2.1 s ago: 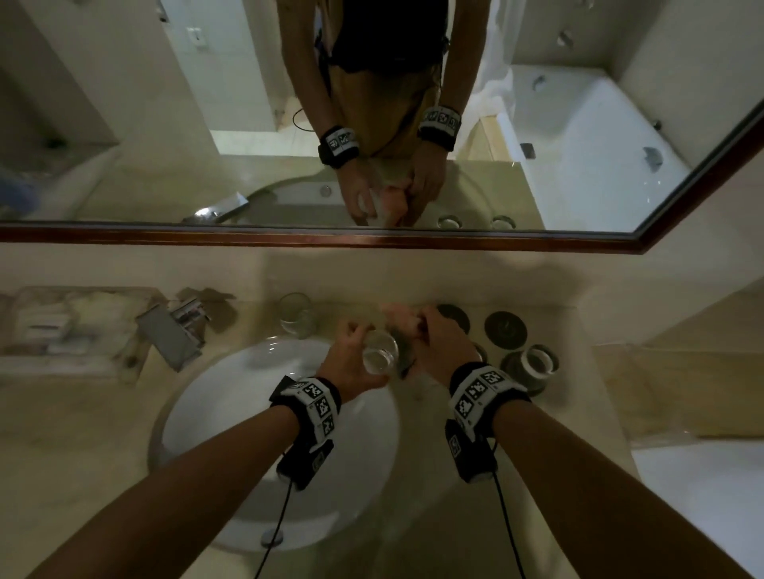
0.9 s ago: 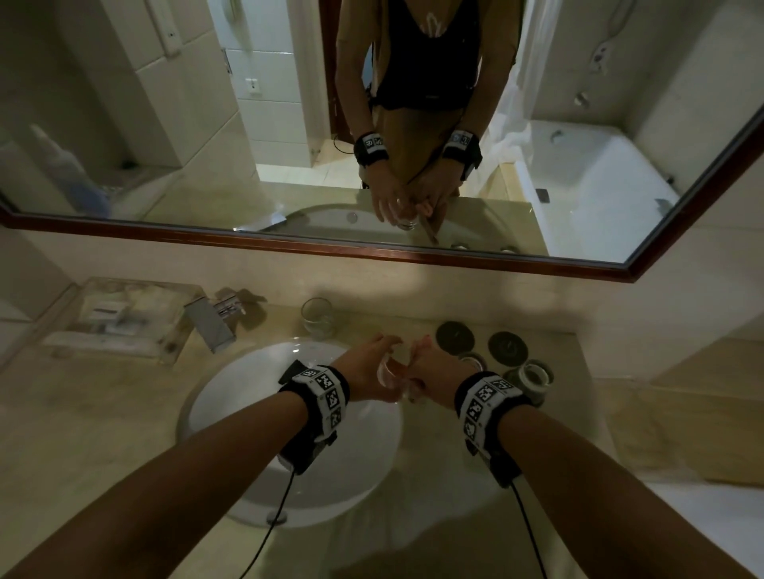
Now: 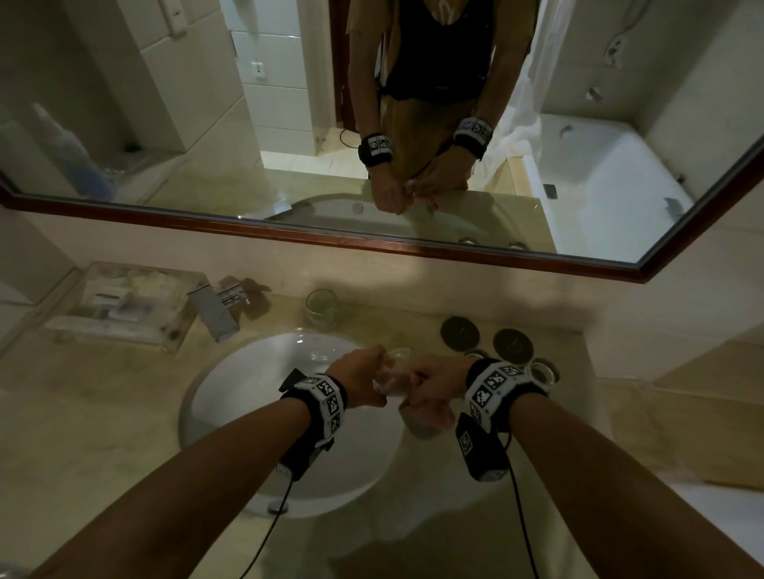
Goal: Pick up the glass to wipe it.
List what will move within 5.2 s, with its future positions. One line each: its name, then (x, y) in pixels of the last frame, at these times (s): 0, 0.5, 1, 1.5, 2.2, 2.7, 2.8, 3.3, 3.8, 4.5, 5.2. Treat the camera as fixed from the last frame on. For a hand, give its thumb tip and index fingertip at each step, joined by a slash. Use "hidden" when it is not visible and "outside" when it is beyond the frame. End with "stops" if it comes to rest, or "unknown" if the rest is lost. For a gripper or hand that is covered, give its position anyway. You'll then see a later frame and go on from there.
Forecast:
clear drinking glass: (395, 372) (395, 368) (387, 367) (389, 370) (378, 369) (380, 361) (382, 366) (385, 370) (379, 371) (381, 353) (379, 353)
pink and grey cloth: (421, 400) (421, 406) (418, 410) (417, 411) (413, 411) (404, 379) (409, 391) (415, 351) (413, 400) (404, 388) (413, 404)
left hand: (386, 401)/(384, 365) (384, 384)/(385, 349) (374, 382)/(377, 349) (376, 391)/(384, 351) (364, 388)/(377, 349) (367, 389)/(378, 350) (367, 390)/(379, 352) (370, 396)/(383, 369) (355, 391)/(373, 368) (371, 384)/(382, 346) (365, 377)/(375, 339)
right hand: (410, 396)/(416, 388) (408, 386)/(397, 382) (403, 408)/(396, 401) (408, 389)/(395, 388) (406, 405)/(378, 397) (399, 387)/(372, 365) (400, 390)/(379, 374) (415, 374)/(384, 372) (408, 407)/(376, 382) (392, 369)/(374, 358) (399, 384)/(373, 368)

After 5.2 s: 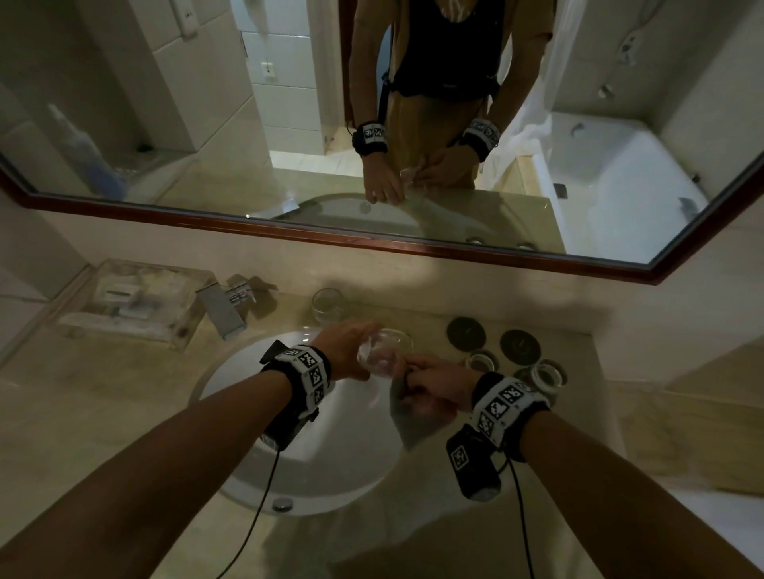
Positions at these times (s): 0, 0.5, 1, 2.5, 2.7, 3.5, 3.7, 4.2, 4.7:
clear drinking glass: (383, 352) (370, 328) (376, 346) (394, 362) (400, 365) (402, 370) (395, 384) (390, 359) (376, 359)
pink and grey cloth: (417, 404) (425, 349) (387, 344) (398, 368) (402, 372) (412, 378) (410, 379) (392, 364) (383, 368)
left hand: (369, 376)/(379, 338) (380, 360)/(368, 355) (384, 371)/(374, 373) (399, 381)/(385, 361) (408, 391)/(397, 370) (394, 368)/(399, 370) (398, 345)/(406, 380) (400, 329)/(409, 349) (381, 324)/(409, 365)
right hand: (403, 383)/(376, 367) (428, 332)/(415, 328) (382, 359)/(378, 312) (406, 321)/(409, 338) (420, 318)/(420, 346) (404, 332)/(411, 347) (401, 330)/(406, 345) (388, 310)/(396, 323) (390, 317)/(391, 341)

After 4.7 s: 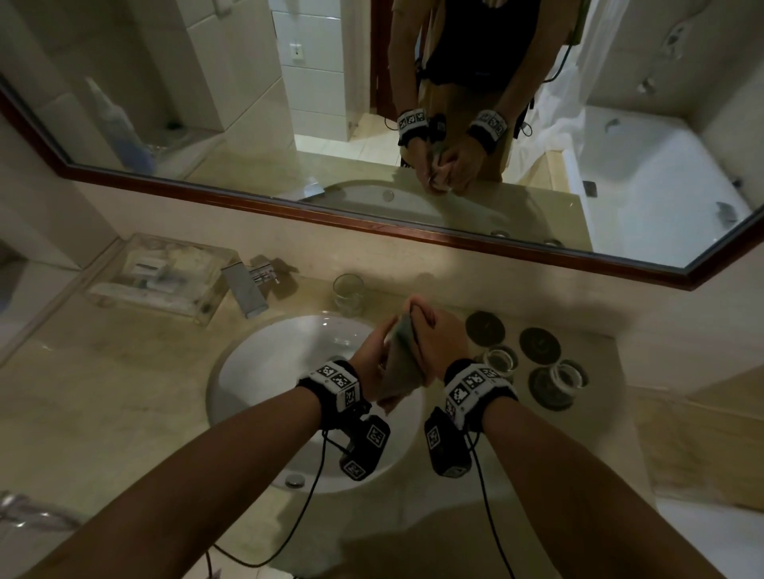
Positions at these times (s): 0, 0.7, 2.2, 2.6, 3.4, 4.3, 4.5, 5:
clear drinking glass: (398, 346) (401, 351) (410, 338) (407, 351) (428, 370) (427, 369) (421, 362) (406, 354)
pink and grey cloth: (403, 356) (406, 365) (419, 337) (426, 354) (446, 374) (442, 371) (438, 365) (427, 362)
left hand: (404, 312)/(429, 355) (410, 324)/(436, 349) (403, 329)/(408, 329) (410, 377)/(420, 367) (421, 388)/(424, 386) (419, 393)/(418, 383) (417, 391)/(397, 365) (424, 393)/(420, 383)
right hand: (414, 305)/(414, 329) (397, 310)/(405, 331) (405, 325)/(413, 338) (394, 343)/(411, 355) (410, 340)/(422, 365) (409, 329)/(412, 348) (415, 318)/(421, 329) (420, 313)/(428, 335)

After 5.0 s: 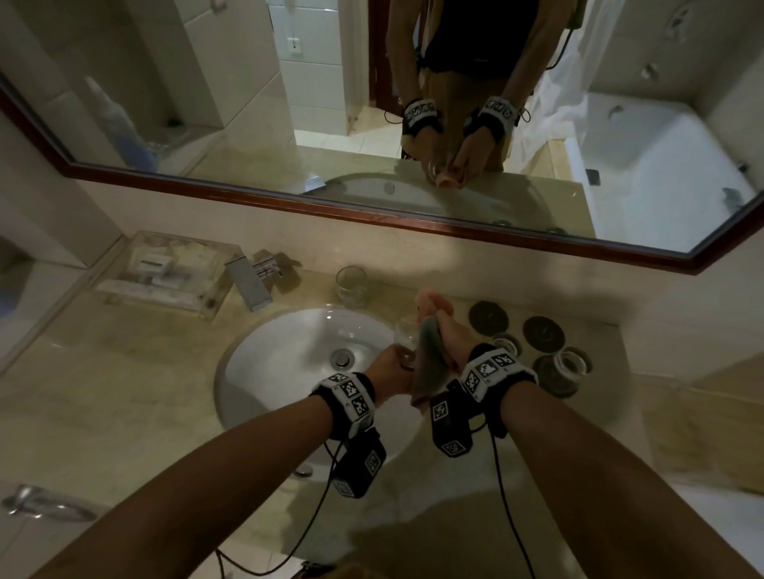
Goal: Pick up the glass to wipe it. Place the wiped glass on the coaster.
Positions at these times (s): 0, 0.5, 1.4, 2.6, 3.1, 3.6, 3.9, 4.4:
clear drinking glass: (409, 344) (407, 365) (401, 349) (432, 365) (515, 377) (558, 326) stops
pink and grey cloth: (431, 351) (422, 335) (415, 359) (491, 408) (551, 433) (589, 433) (589, 430) (627, 414)
left hand: (428, 381)/(424, 372) (401, 395)/(399, 366) (394, 377)/(393, 352) (408, 370)/(416, 341) (499, 401)/(508, 345) (543, 342)/(547, 298) (541, 327)/(554, 292) (542, 336)/(558, 310)
right hand: (423, 303)/(431, 325) (411, 302)/(412, 332) (398, 347)/(400, 327) (480, 385)/(489, 376) (544, 409)/(546, 396) (576, 413)/(591, 416) (581, 419)/(580, 412) (616, 393)/(634, 407)

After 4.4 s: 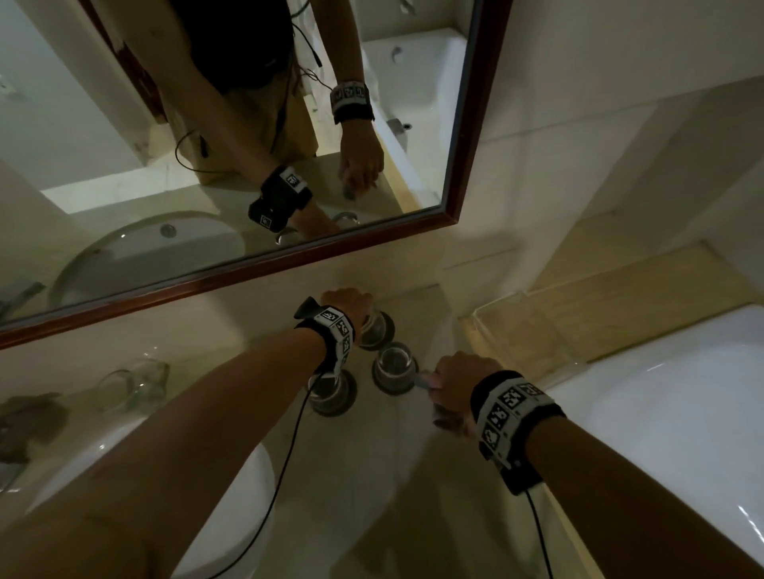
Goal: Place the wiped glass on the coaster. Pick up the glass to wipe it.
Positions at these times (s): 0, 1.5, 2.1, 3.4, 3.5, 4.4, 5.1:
clear drinking glass: (131, 388) (131, 388) (131, 388) (131, 388) (133, 386) (151, 426) (160, 452)
pink and grey cloth: (443, 404) (431, 411) (369, 391) (201, 437) (200, 435) (147, 437) (139, 428)
left hand: (355, 347)/(364, 308) (370, 341)/(380, 294) (282, 352)/(283, 327) (155, 398)/(107, 371) (155, 398)/(115, 373) (156, 463)/(148, 406) (167, 497)/(173, 421)
right hand: (428, 385)/(446, 394) (419, 395)/(436, 397) (352, 374)/(369, 378) (188, 426)/(209, 427) (188, 424)/(204, 423) (136, 454)/(133, 446) (142, 497)/(152, 480)

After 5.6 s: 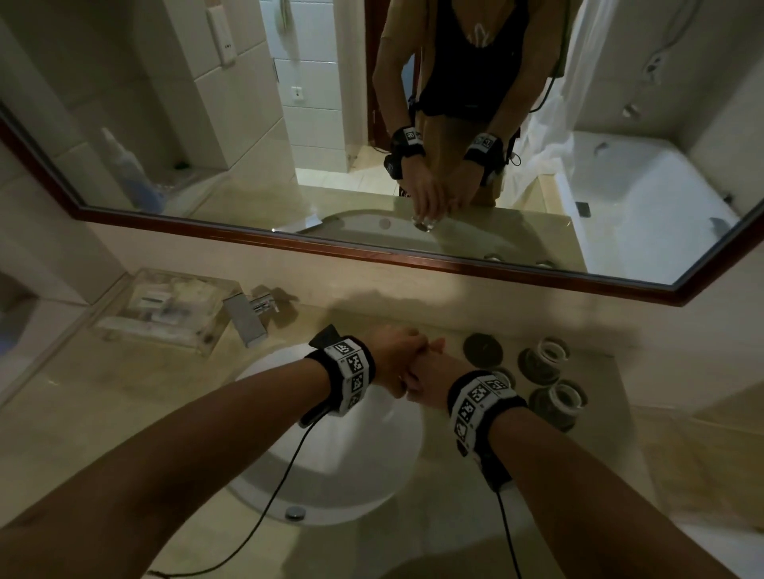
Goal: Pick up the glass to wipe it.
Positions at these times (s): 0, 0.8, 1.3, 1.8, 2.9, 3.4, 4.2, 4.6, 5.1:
clear drinking glass: (409, 364) (389, 374) (392, 370) (396, 369) (384, 368) (383, 357) (381, 354) (406, 353) (412, 358)
pink and grey cloth: (427, 356) (412, 358) (411, 366) (407, 373) (393, 366) (399, 364) (393, 356) (405, 343) (416, 384)
left hand: (403, 391)/(418, 355) (384, 404)/(393, 367) (383, 398)/(388, 370) (388, 382)/(386, 351) (360, 378)/(370, 356) (366, 368)/(370, 343) (381, 364)/(372, 363) (395, 368)/(392, 347) (399, 352)/(406, 333)
right hand: (409, 388)/(406, 379) (404, 390)/(396, 370) (406, 397)/(397, 382) (411, 388)/(400, 375) (418, 371)/(408, 367) (404, 382)/(389, 372) (381, 367)/(379, 350) (401, 327)/(403, 337) (384, 323)/(366, 332)

